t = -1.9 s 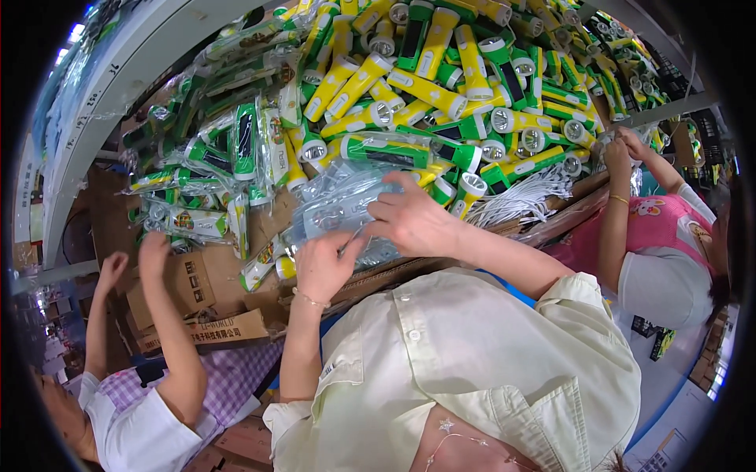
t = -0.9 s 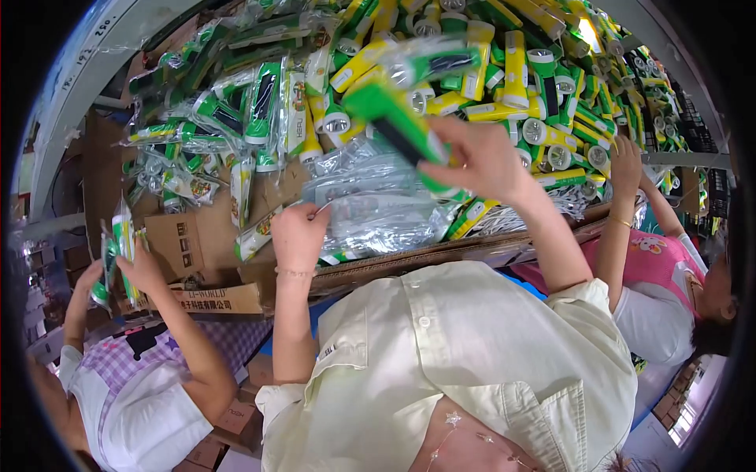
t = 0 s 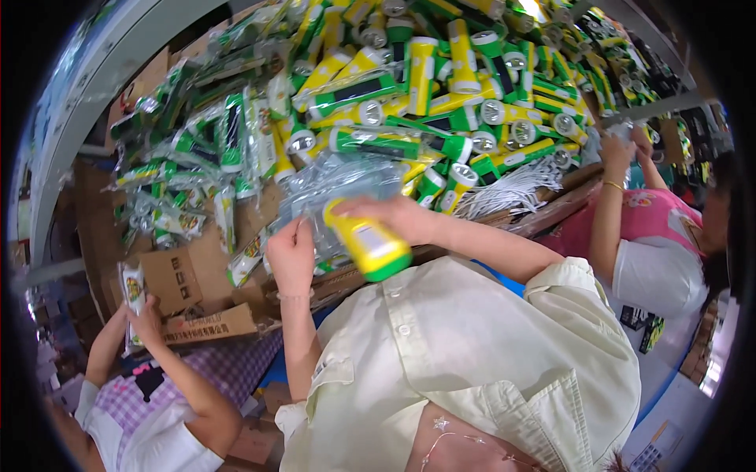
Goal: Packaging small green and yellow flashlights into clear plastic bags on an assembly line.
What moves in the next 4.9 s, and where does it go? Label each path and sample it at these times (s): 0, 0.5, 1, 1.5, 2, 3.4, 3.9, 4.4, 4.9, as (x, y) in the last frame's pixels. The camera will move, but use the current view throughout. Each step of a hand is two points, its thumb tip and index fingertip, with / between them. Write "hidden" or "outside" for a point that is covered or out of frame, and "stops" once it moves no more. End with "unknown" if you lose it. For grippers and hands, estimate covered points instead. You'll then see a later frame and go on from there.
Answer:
green and yellow flashlight: (366, 240) (347, 247) (331, 250) (355, 215) (375, 214) (392, 205) (320, 197) (257, 192) (111, 176)
clear plastic bag: (337, 198) (332, 195) (345, 198) (345, 202) (365, 210) (345, 217) (335, 206) (258, 192) (111, 176)
left hand: (302, 221)/(304, 218) (291, 218)/(305, 228) (305, 211)/(307, 220) (320, 217)/(316, 212) (322, 216)/(322, 224) (318, 233)/(319, 232) (289, 227)/(291, 230) (174, 200)/(178, 204) (106, 190)/(97, 195)
right hand: (364, 237)/(343, 213) (333, 240)/(329, 217) (354, 238)/(333, 216) (389, 221)/(374, 207) (500, 197)/(501, 194) (329, 229)/(331, 222) (297, 223)/(304, 213) (331, 150)/(332, 148) (349, 195)/(350, 187)

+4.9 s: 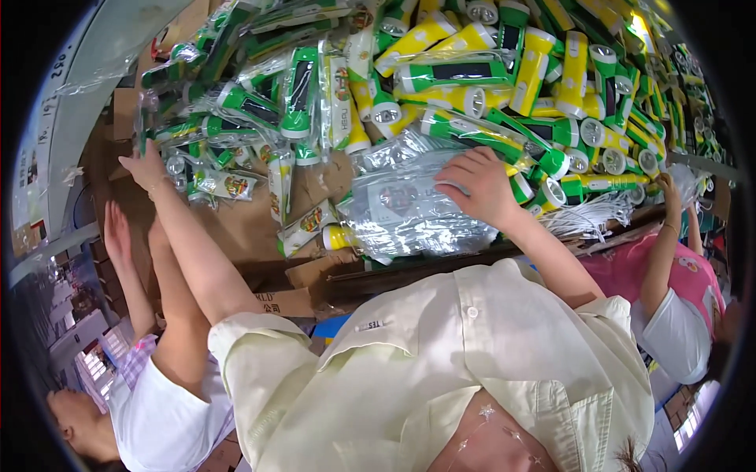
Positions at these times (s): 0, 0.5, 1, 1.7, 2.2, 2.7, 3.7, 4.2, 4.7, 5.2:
green and yellow flashlight: (149, 124) (242, 180) (242, 180) (242, 180) (242, 180) (242, 180) (242, 180) (242, 180) hidden hidden
green and yellow flashlight: (573, 74) (573, 74) (573, 74) (573, 74) (573, 74) (575, 77) (430, 221) (448, 215) (453, 216) (436, 219)
clear plastic bag: (149, 124) (242, 180) (242, 180) (242, 180) (242, 180) (242, 180) (242, 180) (242, 180) hidden hidden
clear plastic bag: (408, 198) (426, 197) (433, 209) (449, 243) (450, 223) (419, 214) (436, 215) (453, 213) (450, 218) (433, 224)
short white cable: hidden hidden hidden hidden hidden hidden hidden hidden (575, 207) (376, 246)
left hand: (142, 141)/(131, 147) (413, 200)/(408, 174) (410, 193)/(409, 189) (424, 232)/(420, 227) (420, 228)/(417, 224) (354, 214)/(349, 214) (401, 223)/(394, 217) (393, 215)/(389, 218) (398, 215)/(391, 213) (399, 209)/(396, 208)
right hand: (442, 188)/(445, 180) (427, 177)/(426, 171) (436, 192)/(438, 186) (467, 226)/(458, 229) (484, 228)/(467, 226) (591, 91)/(575, 68) (461, 220)/(438, 194) (567, 206)/(569, 206) (590, 216)/(588, 215) (445, 225)/(441, 221)

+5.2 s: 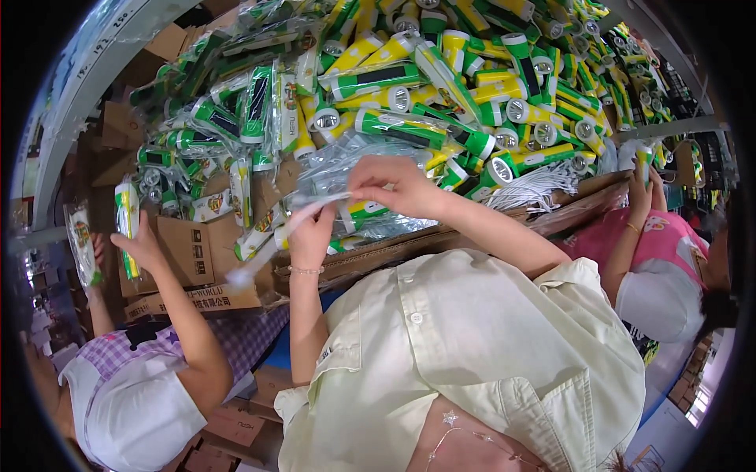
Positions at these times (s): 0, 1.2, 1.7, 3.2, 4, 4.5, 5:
green and yellow flashlight: (369, 209) (349, 218) (145, 165) hidden hidden hidden hidden
clear plastic bag: (360, 205) (347, 218) (144, 166) hidden hidden hidden hidden
clear plastic bag: hidden hidden (347, 193) (368, 197) (365, 206) (350, 186) (415, 116)
bagged green and yellow flashlight: (402, 129) (402, 129) (402, 129) (402, 129) (402, 129) (402, 129) (375, 122)
left hand: (332, 201)/(331, 202) (311, 218)/(311, 220) (117, 191)/(118, 195) (354, 210)/(351, 205) (338, 213)/(338, 212) (309, 219)/(305, 222) (370, 146)/(365, 144)
right hand: (363, 194)/(358, 190) (360, 195)/(359, 188) (384, 191)/(378, 173) (380, 206)/(369, 202) (411, 214)/(405, 207) (407, 180)/(409, 171) (444, 76)/(455, 63)

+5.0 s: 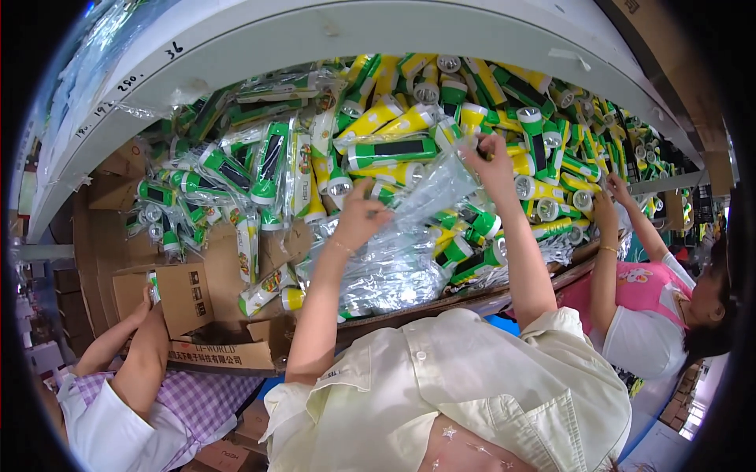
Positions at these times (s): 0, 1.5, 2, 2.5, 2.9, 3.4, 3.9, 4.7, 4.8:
green and yellow flashlight: (464, 209) (464, 209) (464, 209) (464, 209) (464, 209) (461, 208) (450, 267) (379, 276) (385, 275)
clear plastic bag: (431, 191) (343, 218) (349, 231) (355, 243) (375, 282) (377, 275) (375, 265) (368, 253) (377, 252)
bagged green and yellow flashlight: (393, 196) (289, 179) hidden hidden hidden hidden hidden hidden hidden
bagged green and yellow flashlight: (393, 150) (326, 150) hidden hidden hidden hidden hidden hidden hidden
bagged green and yellow flashlight: (455, 147) (341, 147) hidden hidden hidden hidden hidden hidden hidden
left hand: (385, 216)/(380, 213) (297, 254)/(301, 244) (142, 247)/(144, 247) (298, 272)/(294, 266) (351, 294)/(341, 298) (333, 282)/(328, 279) (348, 268)/(337, 267) (344, 273)/(346, 260) (354, 278)/(356, 265)
right hand: (464, 153)/(474, 138) (341, 157)/(317, 171) (140, 217)/(155, 180) (420, 242)/(451, 193) (407, 301)/(409, 290) (462, 216)/(471, 203) (429, 270)/(421, 242) (407, 277)/(399, 260) (408, 276)/(403, 264)

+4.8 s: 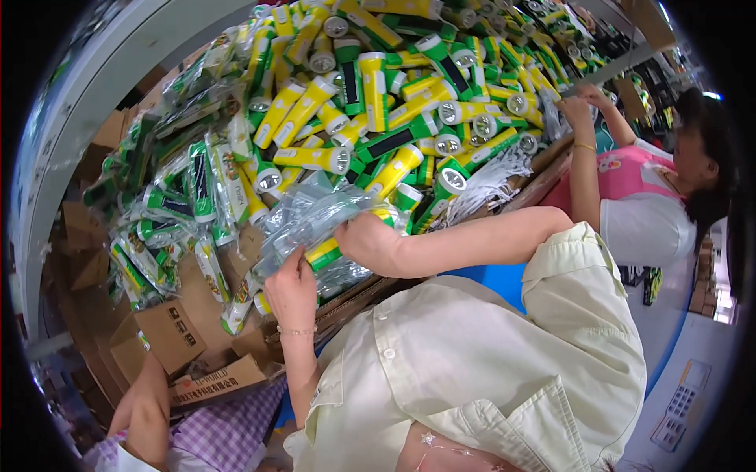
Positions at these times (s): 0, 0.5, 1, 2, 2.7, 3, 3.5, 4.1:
green and yellow flashlight: (334, 245) (355, 224) (353, 227) (330, 226) (313, 211) (290, 227) (107, 249) (127, 267)
clear plastic bag: (321, 227) (352, 215) (349, 222) (323, 226) (305, 214) (284, 226) (107, 249) (127, 267)
short white cable: hidden hidden (464, 199) (314, 221) hidden hidden hidden hidden
left hand: (305, 259)/(303, 245) (304, 244)/(297, 239) (305, 246)/(298, 241) (307, 215)/(301, 233) (310, 222)/(313, 216) (294, 232)/(295, 231) (84, 266)/(81, 273) (297, 226)/(294, 214)
right hand: (362, 240)/(353, 230) (471, 179)/(471, 178) (458, 192)/(460, 185) (347, 214)/(342, 205) (315, 215)/(309, 206) (316, 216)/(316, 210) (330, 204)/(326, 189) (310, 217)/(312, 214)

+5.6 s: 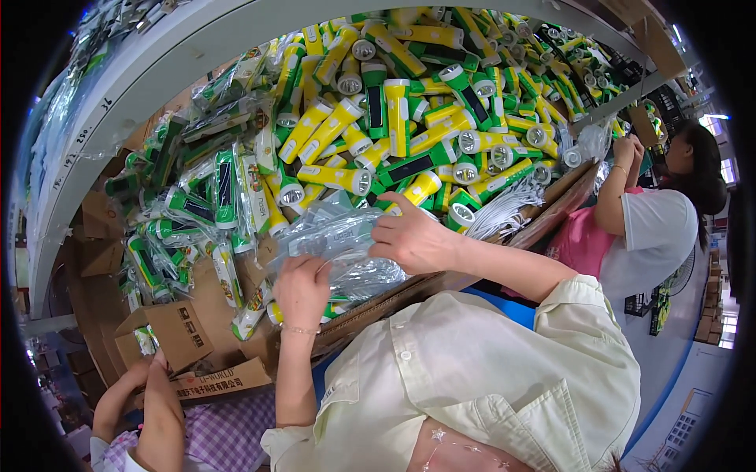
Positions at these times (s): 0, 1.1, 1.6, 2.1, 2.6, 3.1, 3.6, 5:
green and yellow flashlight: (397, 116) (343, 257) (342, 252) (355, 257) (362, 255) (366, 254) (370, 253) (355, 269)
clear plastic bag: (345, 242) (318, 243) (333, 241) (354, 243) (358, 246) (336, 260) (360, 245) (340, 261)
short white cable: hidden hidden hidden hidden (497, 207) (304, 274) (361, 243) hidden
left hand: (326, 266)/(322, 264) (316, 256)/(314, 253) (308, 258)/(311, 253) (312, 258)/(313, 255) (315, 255)/(314, 253) (320, 248)/(321, 259) (339, 247)/(337, 254) (334, 264)/(332, 265)
right hand: (394, 252)/(381, 253) (358, 257)/(332, 238) (376, 257)/(355, 235) (410, 240)/(403, 233) (497, 190)/(495, 189) (342, 252)/(336, 247) (399, 240)/(397, 235) (345, 259)/(342, 252)

